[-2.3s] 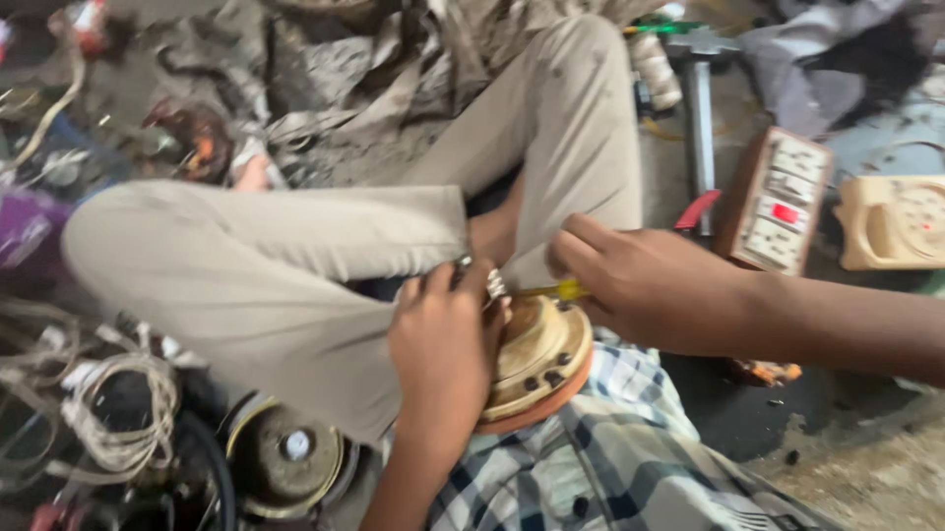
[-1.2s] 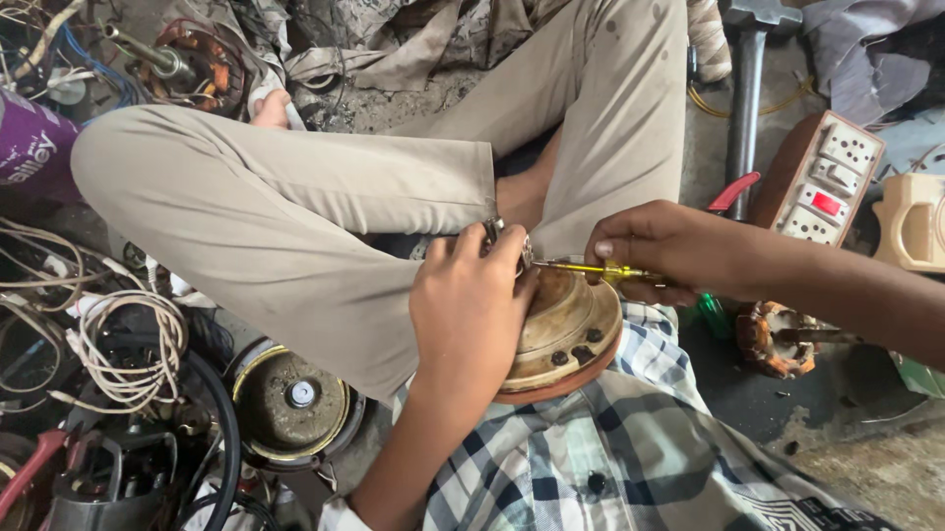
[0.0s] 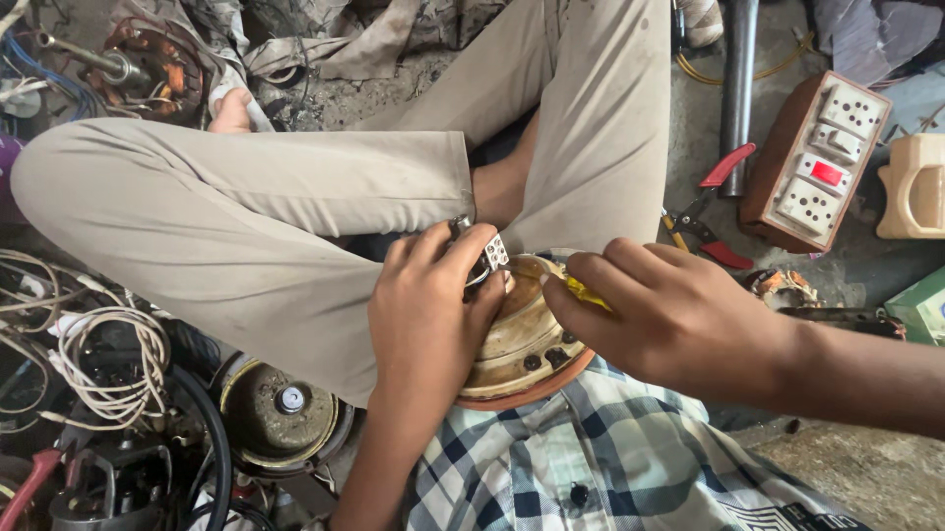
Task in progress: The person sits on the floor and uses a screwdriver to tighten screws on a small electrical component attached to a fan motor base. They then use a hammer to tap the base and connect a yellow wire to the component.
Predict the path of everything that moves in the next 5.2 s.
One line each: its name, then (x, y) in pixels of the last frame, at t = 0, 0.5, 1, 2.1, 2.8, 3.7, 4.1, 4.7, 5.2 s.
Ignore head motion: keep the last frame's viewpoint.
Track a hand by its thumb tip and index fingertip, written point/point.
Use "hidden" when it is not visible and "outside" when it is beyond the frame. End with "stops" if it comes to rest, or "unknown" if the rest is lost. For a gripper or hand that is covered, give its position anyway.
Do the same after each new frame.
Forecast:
yellow screwdriver: (579, 289) (563, 271) (587, 250) hidden (465, 273) stops
round beige fan motor: (523, 339) (526, 335) (498, 323) stops
thin red, yellow and white motor wires: hidden hidden (453, 250) (439, 260) (454, 241) (465, 229) (468, 225) (452, 242) (451, 243)
left hand: (501, 279)/(487, 228) (499, 270)/(482, 228) (419, 270)/(412, 197) (416, 250)/(402, 228) (423, 235)/(416, 221) (456, 230)/(456, 214) (463, 236)/(453, 222) (469, 243)/(454, 228) (467, 243)/(454, 229)
right hand: (605, 332)/(553, 284) (564, 250)/(558, 277) (594, 224)/(587, 261) (443, 258)/(417, 217) (507, 225)/(500, 203) (494, 207)/(482, 191) (498, 203)/(488, 192) (490, 227)/(477, 204) (489, 230)/(476, 192)

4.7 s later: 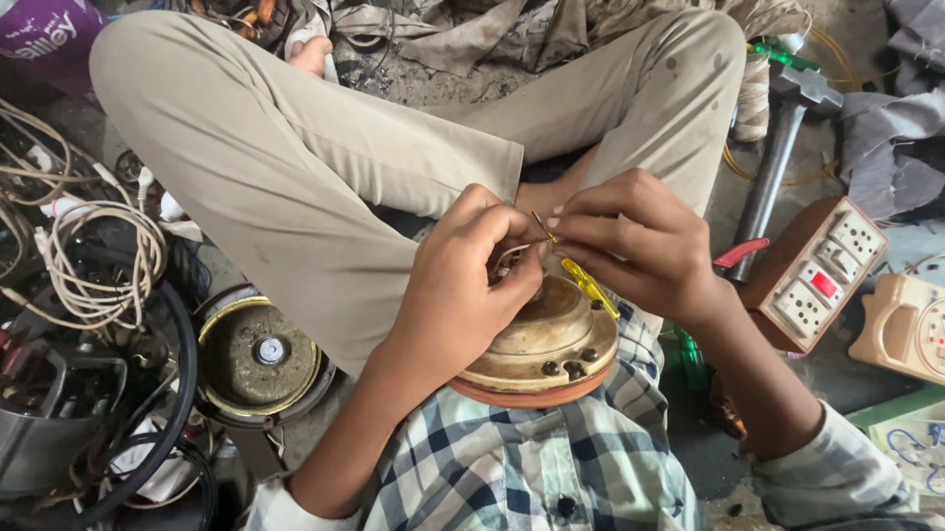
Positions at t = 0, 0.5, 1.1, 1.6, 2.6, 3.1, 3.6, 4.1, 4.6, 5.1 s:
right hand: (558, 248)/(563, 222) (558, 250)/(570, 211) (557, 234)/(555, 258) (571, 264)/(564, 237) (565, 265)/(556, 260) (570, 263)/(571, 238) (584, 270)/(587, 241) (591, 246)/(587, 260) (578, 238)/(600, 256) (565, 266)/(573, 242)

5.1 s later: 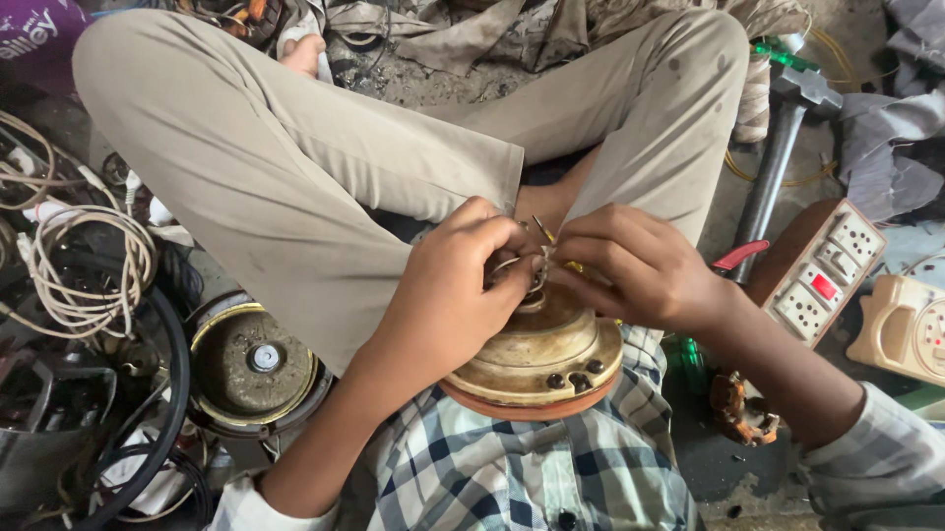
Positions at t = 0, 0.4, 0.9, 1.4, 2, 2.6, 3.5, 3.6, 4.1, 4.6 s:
left hand: (533, 262)/(524, 252) (536, 269)/(527, 258) (532, 263)/(525, 252) (536, 279)/(528, 270) (543, 277)/(542, 262) (544, 278)/(545, 257) (545, 269)/(544, 250) (542, 270)/(545, 247) (533, 275)/(533, 246) (533, 275)/(535, 247)
right hand: (558, 269)/(566, 246) (558, 263)/(564, 243) (572, 277)/(568, 254) (552, 285)/(556, 258) (590, 257)/(587, 292) (586, 269)/(576, 259) (570, 279)/(567, 263) (571, 278)/(569, 261) (560, 273)/(558, 253) (553, 272)/(557, 256)

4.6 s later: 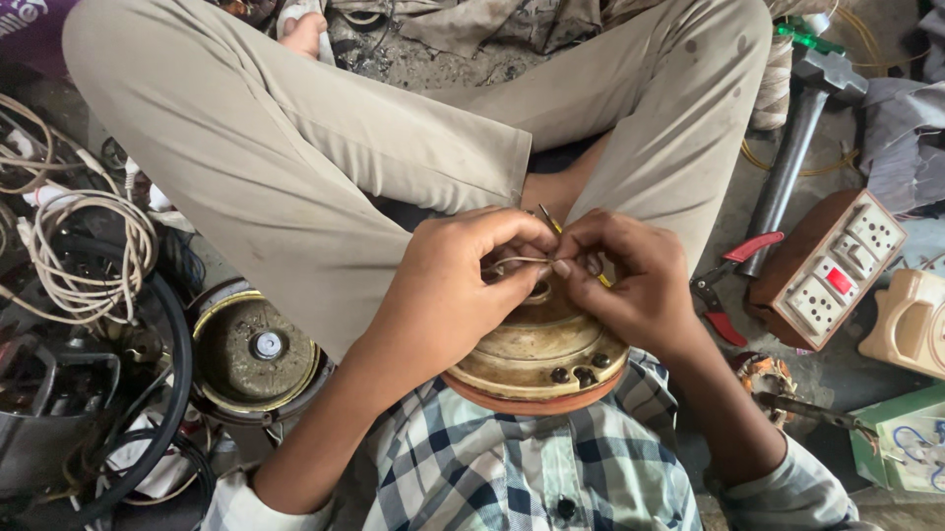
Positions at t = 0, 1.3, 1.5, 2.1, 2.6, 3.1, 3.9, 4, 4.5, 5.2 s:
thin red, yellow and white motor wires: (524, 260) (502, 256) (499, 257) (511, 252) (517, 254) (524, 252) (516, 252) stops
left hand: (543, 272)/(546, 243) (487, 258)/(507, 239) (491, 251)/(509, 238) (498, 256)/(499, 235) (513, 282)/(496, 279) (513, 272)/(503, 262) (507, 266)/(496, 257) (508, 267)/(494, 259) stops
right hand: (564, 267)/(569, 252) (527, 235)/(525, 219) (523, 239)/(520, 219) (532, 241)/(534, 223) (549, 252)/(538, 239) (547, 251)/(542, 237) (538, 256)/(535, 239) (539, 257)/(535, 240) (535, 258)/(531, 241) (578, 315)/(582, 296)

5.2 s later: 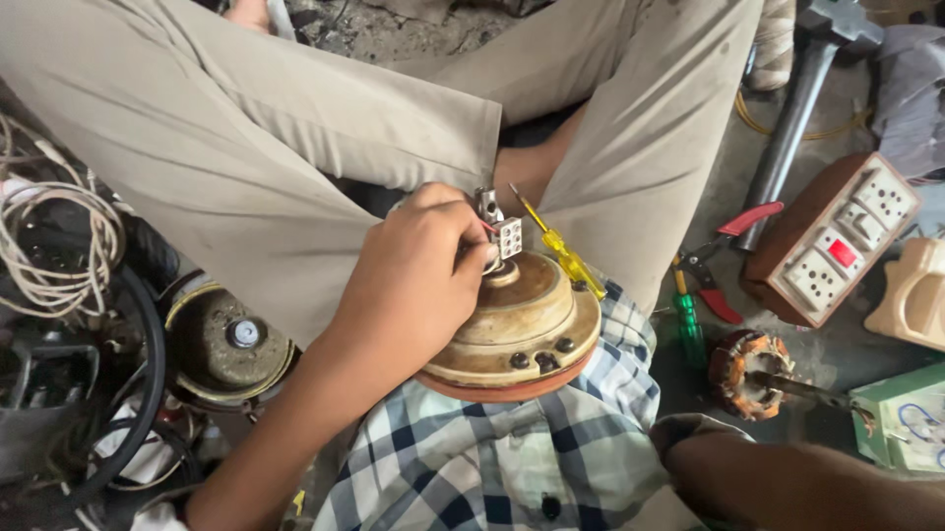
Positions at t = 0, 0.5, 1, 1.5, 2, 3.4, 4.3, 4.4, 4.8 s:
yellow screwdriver: (554, 243) (554, 243) (559, 230) (609, 204) (564, 218) (677, 212) (617, 252) (617, 260) (616, 271)
round beige fan motor: (514, 324) (508, 324) (515, 311) (504, 310) (498, 315) stops
left hand: (485, 249)/(471, 247) (481, 249)/(469, 243) (493, 249)/(486, 246) (479, 238)/(476, 231) (478, 231)/(484, 233) (496, 244)/(473, 248) (483, 252)/(473, 249) stops
right hand: (555, 296)/(559, 275) (577, 293)/(583, 273) (571, 250)/(583, 234) (576, 233)/(584, 205) (520, 226)/(524, 207) (656, 221)/(613, 218) (640, 280)/(660, 238) (642, 284)/(677, 239) (631, 287)/(678, 259)

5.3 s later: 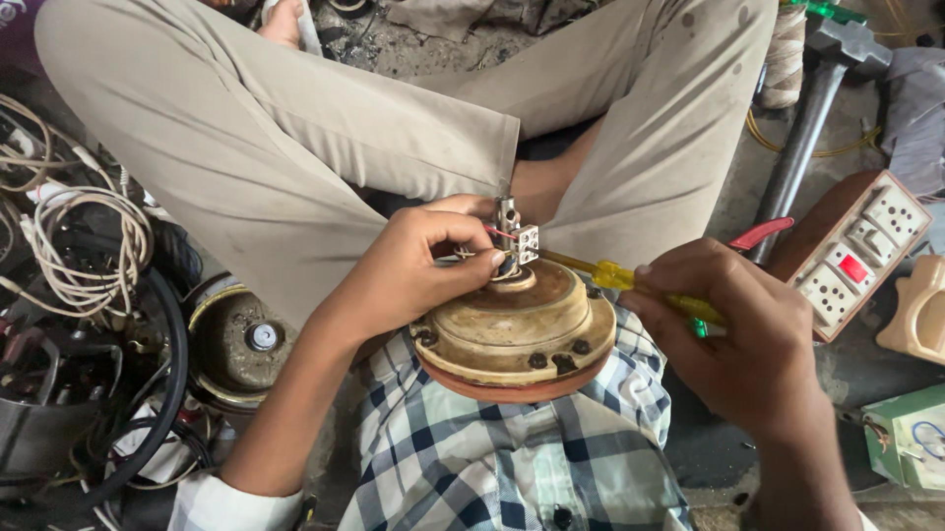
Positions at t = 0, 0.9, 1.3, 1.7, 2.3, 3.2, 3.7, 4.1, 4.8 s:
round beige fan motor: (512, 329) (517, 328) (521, 331) (519, 331) (519, 330) (524, 333) (529, 332) stops
thin red, yellow and white motor wires: (501, 240) (499, 241) (503, 241) (503, 242) (501, 243) (506, 243) (514, 241) stops
left hand: (497, 267)/(494, 263) (507, 265)/(501, 265) (506, 263)/(504, 262) (506, 261)/(499, 264) (503, 260)/(501, 259) (511, 261)/(512, 262) (515, 258)/(509, 250) stops
right hand: (630, 296)/(657, 276) (656, 294)/(647, 261) (666, 273)/(681, 226) (657, 285)/(665, 239) (652, 294)/(672, 254) (654, 284)/(674, 247) (657, 290)/(672, 254) (662, 292)/(677, 267) (636, 279)/(681, 240)

